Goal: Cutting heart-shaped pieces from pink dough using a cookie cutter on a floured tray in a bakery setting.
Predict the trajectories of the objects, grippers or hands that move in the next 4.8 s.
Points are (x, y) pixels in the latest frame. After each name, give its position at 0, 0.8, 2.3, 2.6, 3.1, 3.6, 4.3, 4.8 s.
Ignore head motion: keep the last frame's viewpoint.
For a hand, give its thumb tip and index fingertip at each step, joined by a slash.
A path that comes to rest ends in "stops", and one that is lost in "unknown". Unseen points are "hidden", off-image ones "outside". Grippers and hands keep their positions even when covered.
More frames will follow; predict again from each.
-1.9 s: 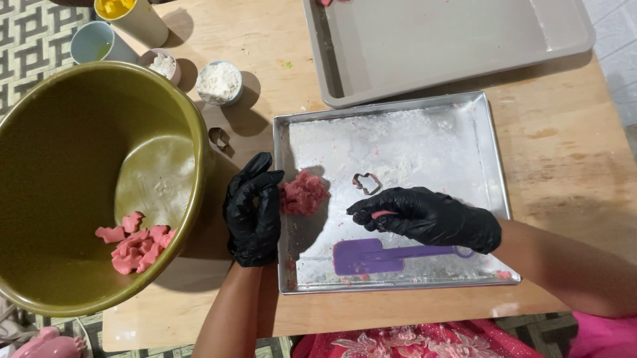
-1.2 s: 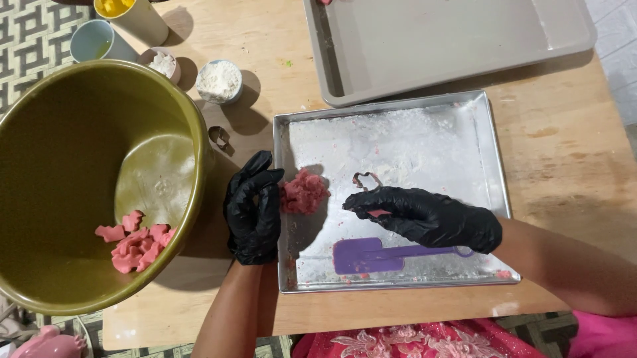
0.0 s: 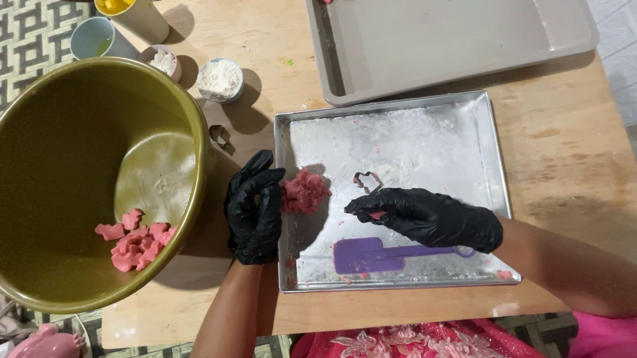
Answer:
small smooth piece of pink dough: (377, 215) (377, 213) (380, 212) (383, 201) (390, 187) (388, 191) (387, 198) (390, 205)
left hand: (272, 181)/(278, 170) (283, 185)/(288, 170) (284, 183)/(288, 170) (282, 183)/(287, 170) (283, 183)/(289, 171) (282, 183)/(288, 171) (285, 182)/(287, 169) (287, 183)/(288, 168)
right hand: (373, 215)/(353, 203) (377, 214)/(355, 200) (374, 213)/(355, 200) (380, 204)/(358, 186) (384, 197)/(366, 167) (380, 208)/(363, 170) (377, 217)/(362, 180) (378, 219)/(361, 196)

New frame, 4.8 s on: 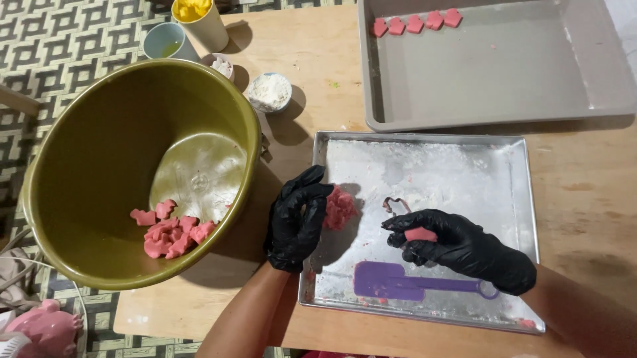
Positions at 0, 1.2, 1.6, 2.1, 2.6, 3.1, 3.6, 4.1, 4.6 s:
small smooth piece of pink dough: (420, 235) (418, 243) (415, 242) (414, 242) (418, 242) (416, 239) (420, 227) (423, 211) (398, 229)
right hand: (407, 246)/(392, 221) (405, 249)/(390, 231) (405, 249)/(389, 228) (407, 245)/(389, 229) (406, 249)/(390, 234) (405, 247)/(389, 232) (414, 223)/(395, 206) (420, 218)/(404, 188) (404, 234)/(388, 218)

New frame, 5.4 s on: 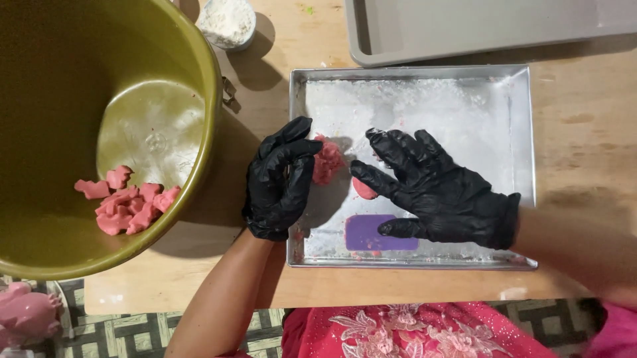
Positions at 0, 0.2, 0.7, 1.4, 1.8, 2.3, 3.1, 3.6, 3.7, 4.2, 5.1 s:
right hand: (380, 230)/(359, 168) (373, 238)/(350, 177) (375, 239)/(350, 173) (374, 234)/(355, 168) (375, 234)/(353, 168) (375, 246)/(348, 186) (379, 233)/(355, 168) (381, 232)/(361, 166) (383, 231)/(363, 162) (381, 236)/(359, 170) (378, 236)/(357, 171)

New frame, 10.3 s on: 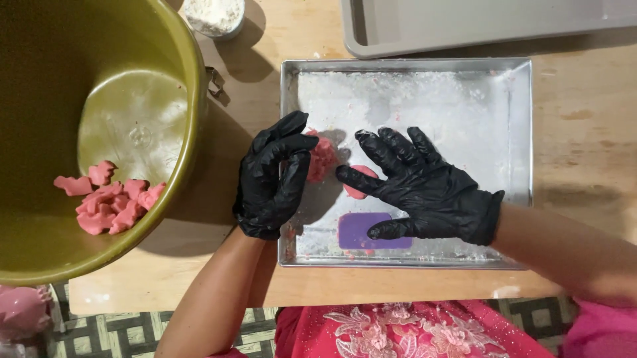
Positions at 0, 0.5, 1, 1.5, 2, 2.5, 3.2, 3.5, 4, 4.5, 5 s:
right hand: (369, 237)/(346, 173) (367, 236)/(346, 173) (371, 229)/(352, 162) (374, 230)/(355, 164) (375, 234)/(355, 166) (378, 244)/(352, 179) (375, 241)/(351, 176) (377, 249)/(348, 187) (377, 257)/(345, 194) (374, 249)/(346, 184) (374, 233)/(351, 172)

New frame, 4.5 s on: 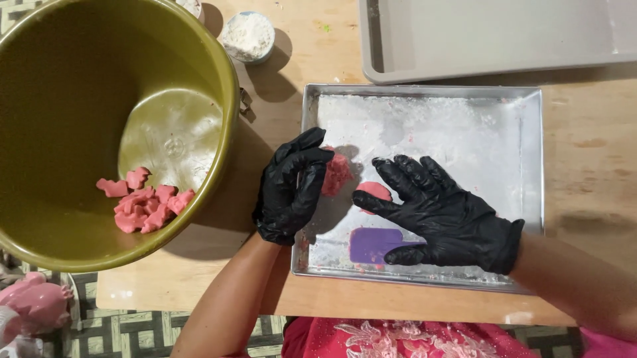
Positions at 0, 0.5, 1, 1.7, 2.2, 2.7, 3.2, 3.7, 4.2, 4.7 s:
metal cookie cutter with pink dough residue: (391, 170) (391, 170) (391, 170) (391, 170) (391, 170) (391, 170) (391, 170) (388, 173) (392, 177) (371, 201)
left hand: (314, 166)/(326, 150) (313, 166)/(326, 152) (314, 166)/(326, 152) (316, 165)/(327, 152) (315, 164)/(327, 152) (314, 166)/(326, 152) (317, 167)/(327, 153) (318, 169)/(329, 156) (323, 169)/(327, 149) (327, 169)/(327, 149)
right hand: (385, 262)/(360, 198) (385, 246)/(365, 186) (386, 241)/(369, 178) (386, 239)/(370, 178) (389, 237)/(371, 178) (389, 230)/(371, 182) (404, 179)/(393, 139) (391, 185)/(378, 148) (388, 186)/(382, 155) (375, 211)/(362, 177)

